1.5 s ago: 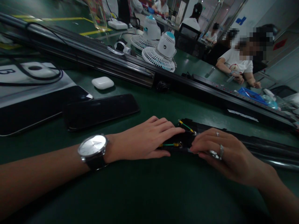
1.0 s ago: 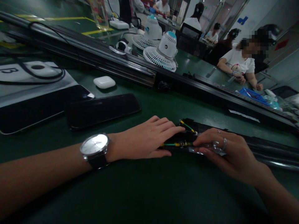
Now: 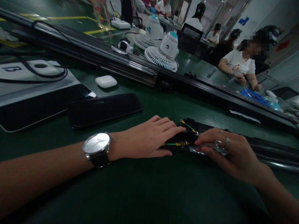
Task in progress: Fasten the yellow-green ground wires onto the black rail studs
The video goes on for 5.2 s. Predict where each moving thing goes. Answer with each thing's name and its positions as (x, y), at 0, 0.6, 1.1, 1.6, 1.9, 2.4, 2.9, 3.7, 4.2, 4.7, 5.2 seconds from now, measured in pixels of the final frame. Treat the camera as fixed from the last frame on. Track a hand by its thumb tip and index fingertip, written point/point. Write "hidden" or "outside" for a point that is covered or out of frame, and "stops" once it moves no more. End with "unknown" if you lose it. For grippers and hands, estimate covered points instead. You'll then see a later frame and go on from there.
small silver open-end wrench: (207, 146) (211, 143) (206, 148) (210, 145) (207, 147) (209, 145) (206, 146) (207, 136) (216, 142) (210, 149) (214, 138)
right hand: (203, 152)/(197, 146) (207, 151)/(203, 147) (202, 156)/(195, 151) (204, 151)/(200, 148) (203, 153)/(197, 149) (205, 151)/(203, 148) (201, 150)/(197, 148) (208, 136)/(204, 137) (211, 144)/(207, 145) (204, 152)/(199, 151) (206, 138)/(204, 139)

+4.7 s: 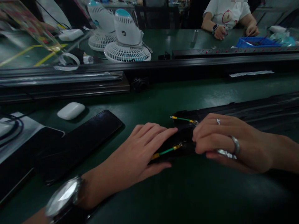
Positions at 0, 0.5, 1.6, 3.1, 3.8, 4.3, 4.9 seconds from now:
small silver open-end wrench: (213, 150) (213, 135) (214, 141) (209, 156) (209, 139) (203, 153) (206, 131)
right hand: (207, 157)/(200, 158) (203, 139)/(201, 141) (202, 144)/(200, 144) (207, 163)/(199, 164) (203, 145)/(198, 148) (202, 154)/(192, 159) (202, 137)/(201, 139)

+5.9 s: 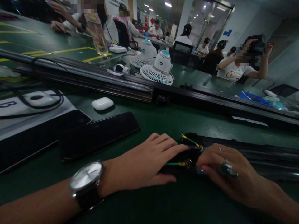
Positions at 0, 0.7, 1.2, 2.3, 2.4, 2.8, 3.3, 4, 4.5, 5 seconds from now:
small silver open-end wrench: (216, 168) (216, 167) (221, 164) (219, 164) (219, 165) (219, 164) (217, 161) (221, 161) (222, 181) (220, 164)
right hand: (203, 168)/(198, 170) (203, 168)/(201, 169) (208, 168)/(205, 167) (206, 167)/(204, 167) (206, 168)/(203, 167) (208, 165)/(202, 167) (206, 165)/(201, 164) (208, 165)/(206, 165) (209, 175)/(204, 179) (209, 166)/(206, 166)

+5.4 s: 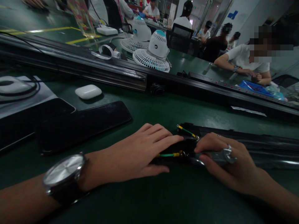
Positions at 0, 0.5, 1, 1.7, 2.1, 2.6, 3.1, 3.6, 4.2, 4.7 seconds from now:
small silver open-end wrench: (213, 156) (212, 149) (216, 169) (214, 155) (213, 172) (211, 157) (219, 158) (212, 162) (211, 156) (207, 170)
left hand: (168, 171)/(185, 142) (167, 171)/(186, 143) (168, 172)/(185, 143) (168, 171)/(186, 143) (168, 172)/(186, 143) (164, 169)/(183, 140) (158, 180)/(178, 142) (161, 179)/(179, 144) (163, 176)/(180, 142) (159, 176)/(179, 142)
right hand: (202, 158)/(197, 156) (204, 152)/(199, 152) (207, 167)/(199, 170) (205, 161)/(200, 157) (205, 169)/(195, 170) (202, 163)/(200, 159) (216, 161)/(207, 160) (207, 165)/(195, 163) (205, 160)/(198, 156) (203, 172)/(194, 173)

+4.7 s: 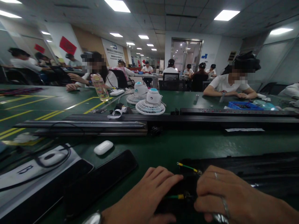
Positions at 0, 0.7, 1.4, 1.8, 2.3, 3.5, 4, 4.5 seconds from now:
small silver open-end wrench: (209, 210) (212, 193) (215, 196) (212, 192) (217, 214) (211, 206) (211, 187) (210, 195)
right hand: (203, 212)/(201, 216) (207, 197)/(201, 195) (213, 204)/(205, 201) (208, 197)/(202, 193) (211, 220)/(203, 219) (211, 210)/(201, 212) (209, 193)/(204, 190) (210, 204)/(200, 201)

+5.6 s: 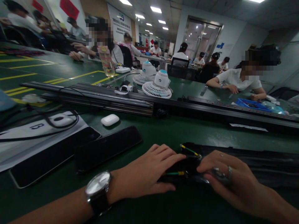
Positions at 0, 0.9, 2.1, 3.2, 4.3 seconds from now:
small silver open-end wrench: (209, 174) (212, 171) (211, 170) (212, 170) (213, 167)
right hand: (209, 177)/(200, 173) (207, 175)/(203, 170) (208, 176)/(203, 170) (210, 175)/(206, 170) (209, 172)/(210, 169)

